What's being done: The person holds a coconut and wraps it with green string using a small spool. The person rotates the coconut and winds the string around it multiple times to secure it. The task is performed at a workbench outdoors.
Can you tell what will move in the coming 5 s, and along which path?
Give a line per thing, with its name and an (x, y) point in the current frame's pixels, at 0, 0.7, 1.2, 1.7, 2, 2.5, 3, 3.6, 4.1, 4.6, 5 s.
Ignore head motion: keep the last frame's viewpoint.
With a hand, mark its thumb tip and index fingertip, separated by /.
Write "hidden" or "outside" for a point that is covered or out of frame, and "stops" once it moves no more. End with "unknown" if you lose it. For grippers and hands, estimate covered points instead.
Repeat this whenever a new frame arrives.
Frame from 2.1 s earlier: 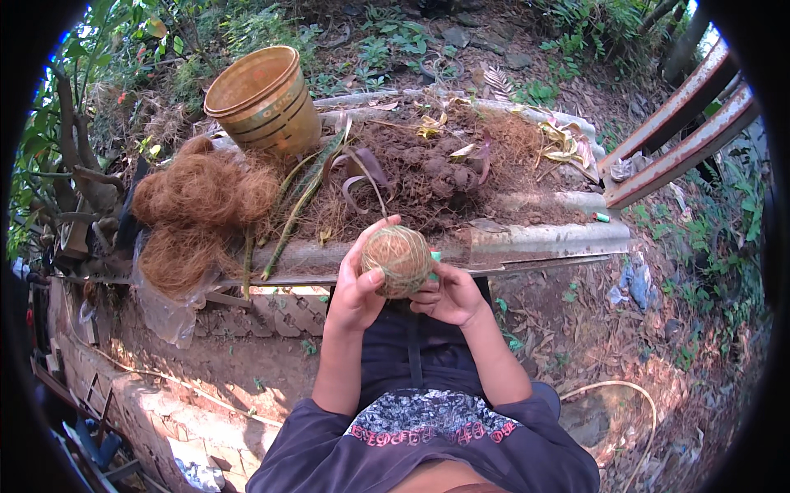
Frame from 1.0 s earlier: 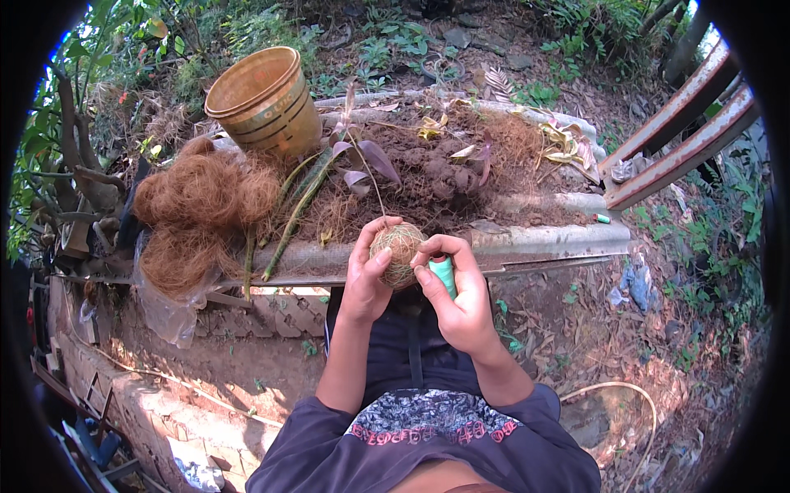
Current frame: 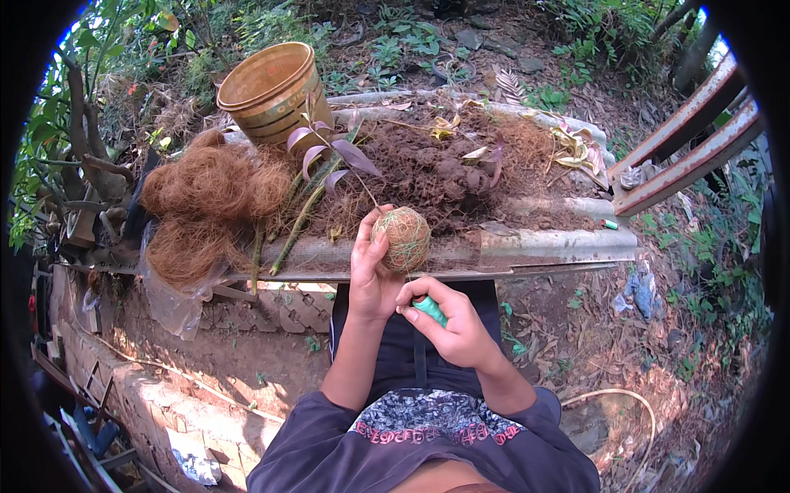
coconut fiber ball with purple-leaved plant: (401, 239) (408, 250) (421, 294) (412, 253) (407, 252) (415, 241) (403, 229) (405, 247) (427, 284) (417, 242) (411, 235)
small spool of green string: (430, 309) (437, 294) (469, 242) (432, 287) (435, 297) (423, 295) (435, 299) (451, 283) (481, 262) (443, 298) (421, 306)
left hand: (381, 233)/(388, 207) (359, 232)/(403, 221) (410, 279)/(427, 260) (408, 244)/(404, 230) (391, 236)/(394, 225) (409, 247)/(402, 218) (369, 230)/(389, 210) (355, 237)/(404, 223) (422, 300)/(422, 252) (413, 254)/(398, 214) (404, 237)/(394, 204)
right hand: (409, 309)/(402, 299) (431, 289)/(421, 274) (465, 245)/(458, 218) (420, 294)/(411, 270) (418, 307)/(409, 286) (409, 304)/(402, 289) (430, 300)/(434, 288) (455, 268)/(448, 250) (475, 254)/(476, 226) (429, 307)/(423, 287) (406, 316)/(403, 307)

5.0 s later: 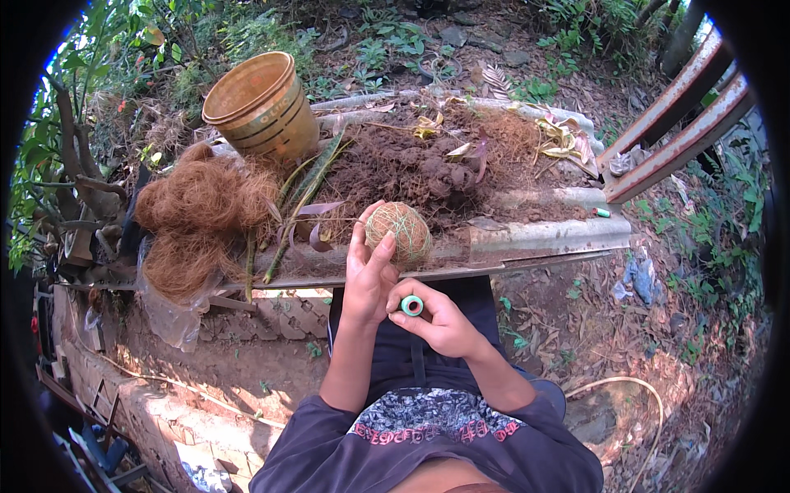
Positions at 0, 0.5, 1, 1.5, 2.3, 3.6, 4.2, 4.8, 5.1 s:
coconut fiber ball with purple-leaved plant: (397, 235) (406, 264) (405, 259) (404, 244) (399, 284) (404, 259) (399, 249) (403, 271) (394, 270)
small spool of green string: (412, 306) (453, 260) (449, 271) (414, 307) (449, 245) (390, 338) (401, 309) (439, 261) (449, 266)
left hand: (390, 238)/(380, 205) (378, 253)/(404, 227) (417, 286)/(400, 227) (399, 268)/(373, 218) (385, 286)/(395, 247) (401, 271)/(387, 225) (388, 252)/(389, 223) (371, 283)/(391, 237) (386, 286)/(384, 234)
right hand: (398, 316)/(394, 307) (458, 254)/(444, 241) (440, 278)/(433, 258) (403, 319)/(398, 307) (450, 247)/(437, 219) (382, 346)/(373, 334) (388, 324)/(379, 316) (441, 256)/(430, 241) (451, 255)/(441, 239)

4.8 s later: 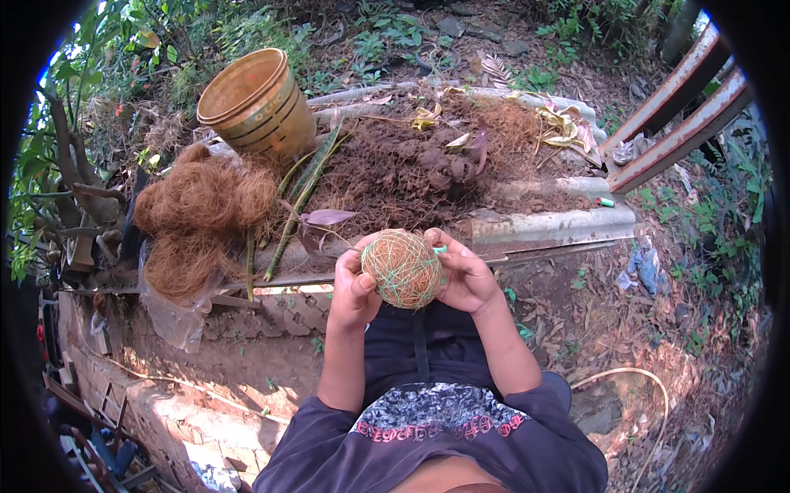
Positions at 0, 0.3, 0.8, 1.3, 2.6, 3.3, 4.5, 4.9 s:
coconut fiber ball with purple-leaved plant: (402, 267) (394, 266) (392, 259) (408, 252) (404, 235) (393, 238) (398, 268) (401, 269)
small spool of green string: (439, 255) (449, 261) (440, 264) (453, 251) (412, 292) (416, 297) (452, 250) (444, 255)
left hand: (369, 280)/(390, 232) (385, 283)/(383, 229) (416, 273)/(392, 220) (427, 276)/(403, 215) (419, 266)/(385, 203) (389, 256)/(376, 201) (408, 289)/(399, 234) (414, 294)/(405, 239)
right hand: (442, 251)/(430, 235) (451, 250)/(440, 233) (438, 255)/(433, 233) (438, 244)/(439, 221) (404, 296)/(393, 277) (398, 316)/(389, 306) (445, 255)/(431, 215) (427, 272)/(422, 218)

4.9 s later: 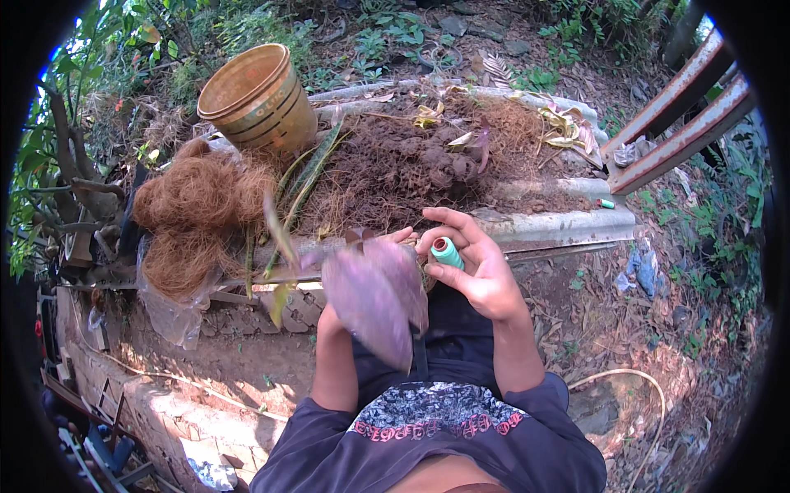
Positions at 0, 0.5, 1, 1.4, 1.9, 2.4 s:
coconut fiber ball with purple-leaved plant: (402, 267) (397, 247) (378, 245) (399, 283) (403, 282) (411, 255)
small spool of green string: (447, 254) (424, 305) (420, 294) (442, 258) (455, 249) (447, 246)
left hand: (416, 293)/(407, 237) (402, 279)/(378, 218) (351, 260)/(372, 218) (384, 303)/(397, 241) (398, 307)/(404, 245) (403, 266)/(399, 222)
right hand: (430, 271)/(425, 216) (412, 321)/(396, 287) (413, 311)/(395, 280) (448, 265)/(423, 242) (451, 254)/(432, 227) (436, 252)/(427, 229)

